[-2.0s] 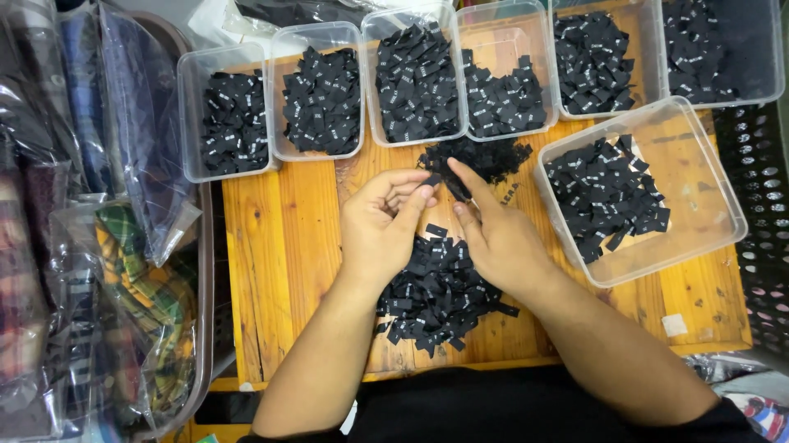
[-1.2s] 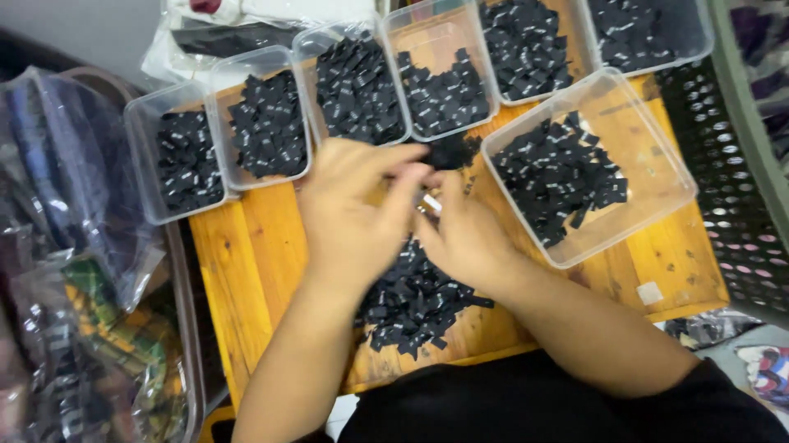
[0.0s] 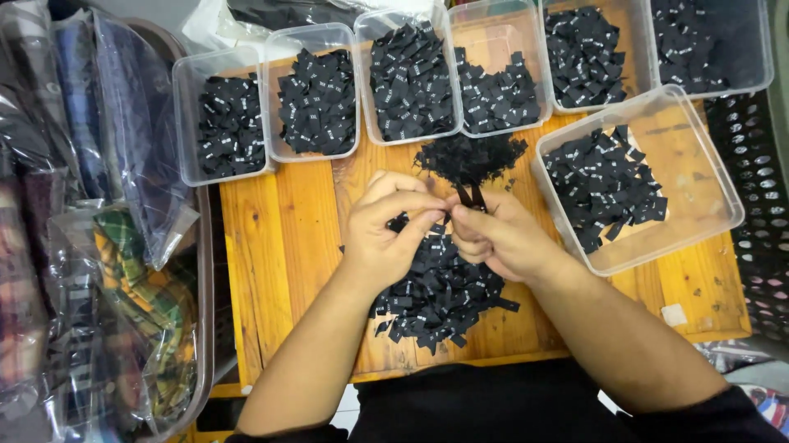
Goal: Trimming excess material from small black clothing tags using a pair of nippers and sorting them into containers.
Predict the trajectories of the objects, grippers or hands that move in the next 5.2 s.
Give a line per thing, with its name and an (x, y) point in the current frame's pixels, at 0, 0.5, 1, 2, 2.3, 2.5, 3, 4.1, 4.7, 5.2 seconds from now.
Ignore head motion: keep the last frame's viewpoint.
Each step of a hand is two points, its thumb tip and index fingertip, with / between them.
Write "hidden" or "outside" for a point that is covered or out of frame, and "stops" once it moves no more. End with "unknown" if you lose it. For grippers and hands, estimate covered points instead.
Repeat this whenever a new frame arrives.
black metal thread nippers: (472, 198) (490, 198) (466, 196) (456, 208) (456, 210) (456, 210) (454, 207) (509, 174) (495, 189) (498, 201)
small black clothing tag: (446, 213) (440, 195) (428, 193) (436, 204) (437, 204) (435, 204) (436, 200) hidden (453, 183) (450, 197)
left hand: (443, 208)/(446, 202) (440, 207)/(434, 197) (423, 198)/(423, 189) (431, 204)/(436, 199) (433, 204)/(438, 201) (433, 205)/(436, 201) (433, 200)/(437, 200) (423, 187)/(427, 174) (449, 193)/(448, 184) (443, 204)/(439, 199)
right hand: (457, 211)/(436, 205) (453, 199)/(453, 193) (478, 179)/(455, 179) (462, 219)/(460, 209) (459, 221)/(458, 212) (458, 220)/(457, 213) (457, 214)/(456, 208) (482, 179)/(480, 175) (467, 194)/(467, 188) (466, 204)/(465, 195)

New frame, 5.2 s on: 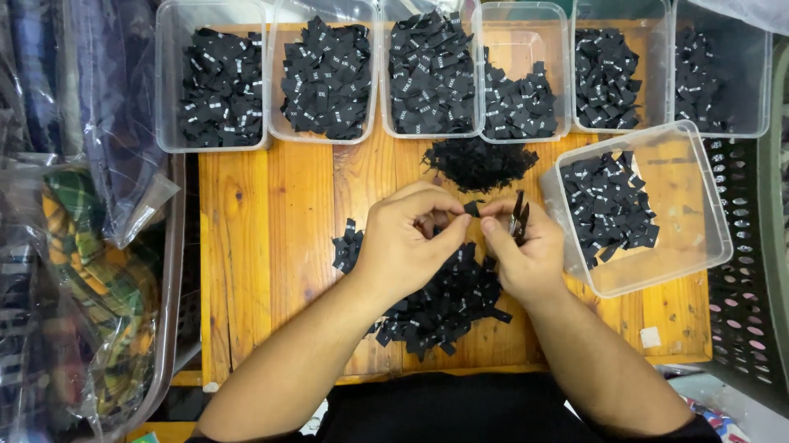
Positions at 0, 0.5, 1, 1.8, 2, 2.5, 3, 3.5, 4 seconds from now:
black metal thread nippers: (519, 218) (500, 223) (492, 208) (474, 212) (474, 220) (474, 220) (474, 219) stops
small black clothing tag: (472, 208) (468, 206) (453, 197) stops
left hand: (469, 216)/(467, 211) (466, 208)/(469, 198) (451, 201)/(452, 187) (451, 207)/(453, 197) stops
right hand: (484, 216)/(484, 207) (467, 219)/(471, 215) (500, 217)/(468, 206) (490, 226)/(467, 230) (480, 231)/(468, 231) (480, 230)/(474, 220) (484, 233)/(479, 224) (486, 228)/(482, 223) (489, 227)/(484, 221)

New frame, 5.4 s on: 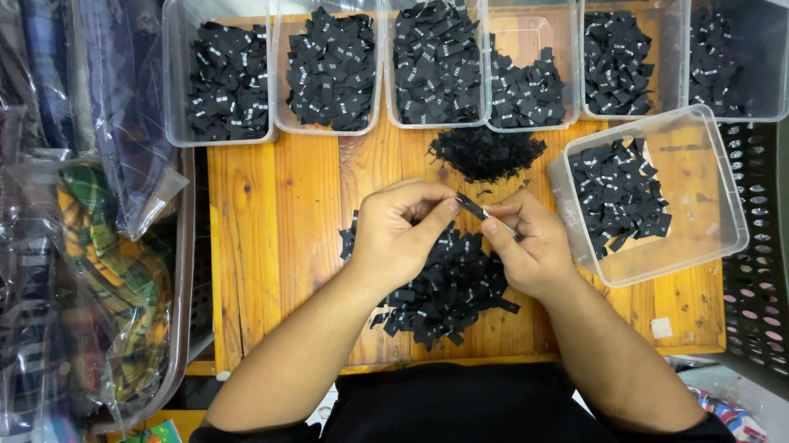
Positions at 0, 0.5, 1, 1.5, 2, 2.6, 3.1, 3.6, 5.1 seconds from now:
black metal thread nippers: (481, 213) (479, 207) (484, 202) (489, 197) (494, 192) (496, 189) (509, 177) (496, 192) (487, 203)
small black clothing tag: hidden hidden hidden hidden hidden (422, 195) (439, 186) (456, 176) (473, 188)
left hand: (455, 198)/(461, 196) (457, 199)/(463, 196) (528, 218)/(541, 212) (585, 199)/(595, 166) (394, 213)/(400, 193) (415, 186)/(427, 188) (479, 183)/(484, 179) (465, 183)/(463, 161) (470, 195)/(473, 187)
right hand: (491, 220)/(486, 213) (492, 213)/(489, 208) (484, 221)/(489, 200) (497, 210)/(494, 192) (490, 199)/(499, 191) (501, 197)/(501, 189) (516, 187)/(518, 183) (508, 201)/(506, 193) (499, 214)/(494, 205)

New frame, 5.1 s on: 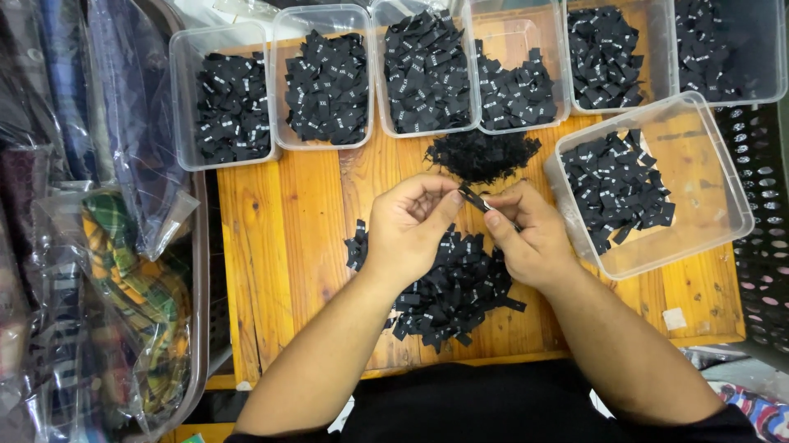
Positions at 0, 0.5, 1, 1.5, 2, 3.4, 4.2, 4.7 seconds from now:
black metal thread nippers: (480, 203) (476, 201) (476, 201) (479, 202) (480, 194) (488, 188) (474, 196) (474, 198)
right hand: (492, 213)/(487, 204) (489, 212)/(486, 206) (487, 210)/(485, 206) (486, 209)/(486, 207) (501, 205)/(491, 203) (506, 199)/(497, 193) (492, 210)/(485, 202) (492, 208)/(486, 204)

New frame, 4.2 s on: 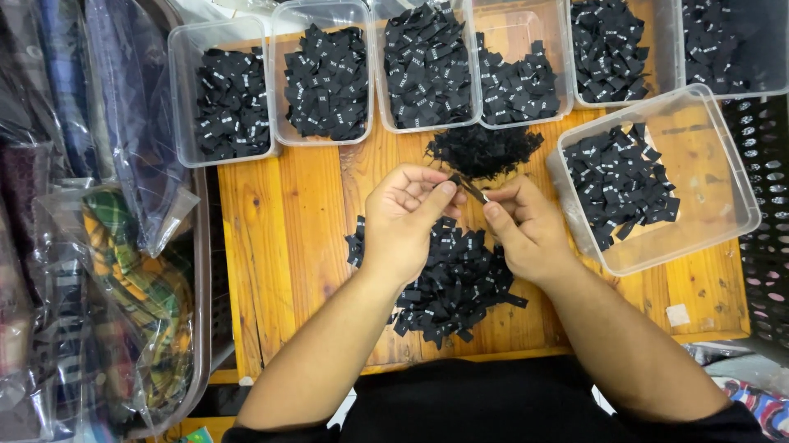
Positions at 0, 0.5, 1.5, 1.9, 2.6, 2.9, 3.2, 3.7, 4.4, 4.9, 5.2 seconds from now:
black metal thread nippers: (476, 192) (476, 193) (478, 198) (475, 196) (485, 189) (489, 179) (490, 175) (482, 190) (476, 197) stops
left hand: (450, 186)/(447, 178) (455, 190)/(450, 176) (461, 195)/(462, 188) (459, 195)/(462, 189) (454, 192)/(459, 187) (441, 185)/(453, 170) (460, 193)/(465, 173) (451, 185)/(450, 175) (456, 193)/(457, 185) stops
right hand: (494, 205)/(487, 197) (494, 204)/(488, 199) (490, 207)/(485, 202) (488, 205)/(485, 203) (505, 198)/(494, 196) (507, 190)/(494, 186) (508, 185)/(497, 179) (501, 201)/(491, 195) (493, 207)/(487, 199) stops

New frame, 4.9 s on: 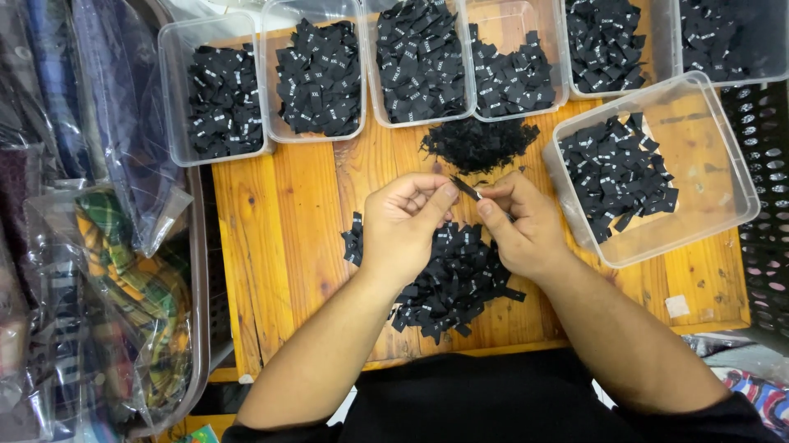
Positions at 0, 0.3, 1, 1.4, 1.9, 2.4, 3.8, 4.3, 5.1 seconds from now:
black metal thread nippers: (470, 191) (469, 192) (471, 191) (470, 191) (503, 201) hidden (490, 187) (491, 206) (471, 199)
small black clothing tag: (452, 181) (452, 181) (454, 182) (452, 181) (499, 192) hidden hidden hidden hidden
left hand: (450, 187)/(451, 180) (448, 187)/(450, 182) (448, 189)/(449, 180) (448, 191)/(449, 182) (491, 199)/(498, 180) (633, 168)/(624, 145) (445, 209)/(445, 202) (450, 216)/(459, 195) (441, 196)/(443, 182)
right hand: (485, 201)/(480, 197) (485, 200)/(480, 198) (486, 201)/(482, 197) (484, 200)/(481, 198) (486, 191)/(483, 182) (519, 193)/(516, 189) (490, 194)/(477, 183) (469, 212)/(470, 208) (476, 214)/(467, 212)

